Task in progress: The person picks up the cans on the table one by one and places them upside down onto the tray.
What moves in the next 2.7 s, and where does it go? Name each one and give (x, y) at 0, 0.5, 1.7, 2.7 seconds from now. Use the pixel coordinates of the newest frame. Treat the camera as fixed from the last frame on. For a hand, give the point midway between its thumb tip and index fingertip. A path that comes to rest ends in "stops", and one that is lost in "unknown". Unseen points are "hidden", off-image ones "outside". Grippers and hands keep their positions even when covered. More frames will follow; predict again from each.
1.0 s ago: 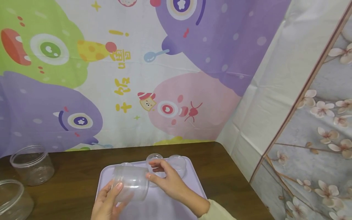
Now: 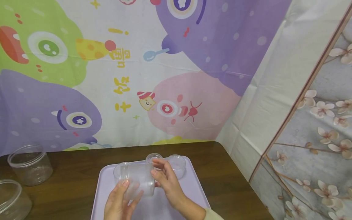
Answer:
small clear plastic jar: (137, 180) (140, 180) (146, 181) (152, 182)
left hand: (128, 175) (132, 175) (137, 177) (125, 179)

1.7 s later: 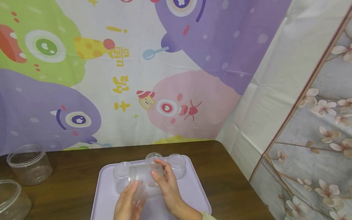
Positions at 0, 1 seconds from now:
left hand: (137, 176) (125, 179)

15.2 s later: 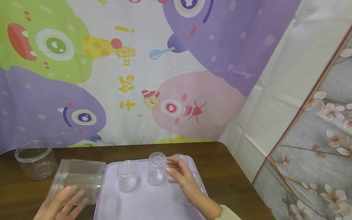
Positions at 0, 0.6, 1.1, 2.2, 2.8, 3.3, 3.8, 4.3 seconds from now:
large clear plastic jar: (79, 182) (97, 179) (106, 179) (119, 181) (126, 181) (129, 181) (132, 182) (138, 180)
left hand: (68, 179) (83, 179) (91, 178) (110, 182) (116, 183) (117, 183) (120, 184) unknown
right hand: (166, 160) (162, 162) (158, 163) (149, 164) (145, 163) (146, 163) (147, 163) (151, 160)

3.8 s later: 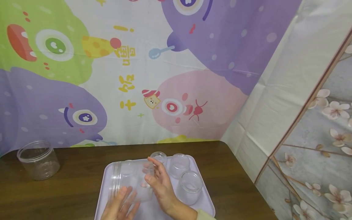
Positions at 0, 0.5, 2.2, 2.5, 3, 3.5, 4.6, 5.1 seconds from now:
large clear plastic jar: (133, 182) (139, 180) (159, 183) (159, 183) (158, 185) (158, 188) (159, 192) (159, 192)
right hand: (147, 163) (151, 160) (167, 159) (166, 160) (160, 166) (154, 173) (147, 185) (147, 184)

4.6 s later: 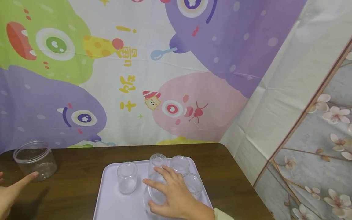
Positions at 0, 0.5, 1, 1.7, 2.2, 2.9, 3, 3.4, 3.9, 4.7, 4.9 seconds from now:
left hand: (24, 168) (27, 164) (32, 161) (35, 158) (39, 155) (39, 153) (39, 152) stops

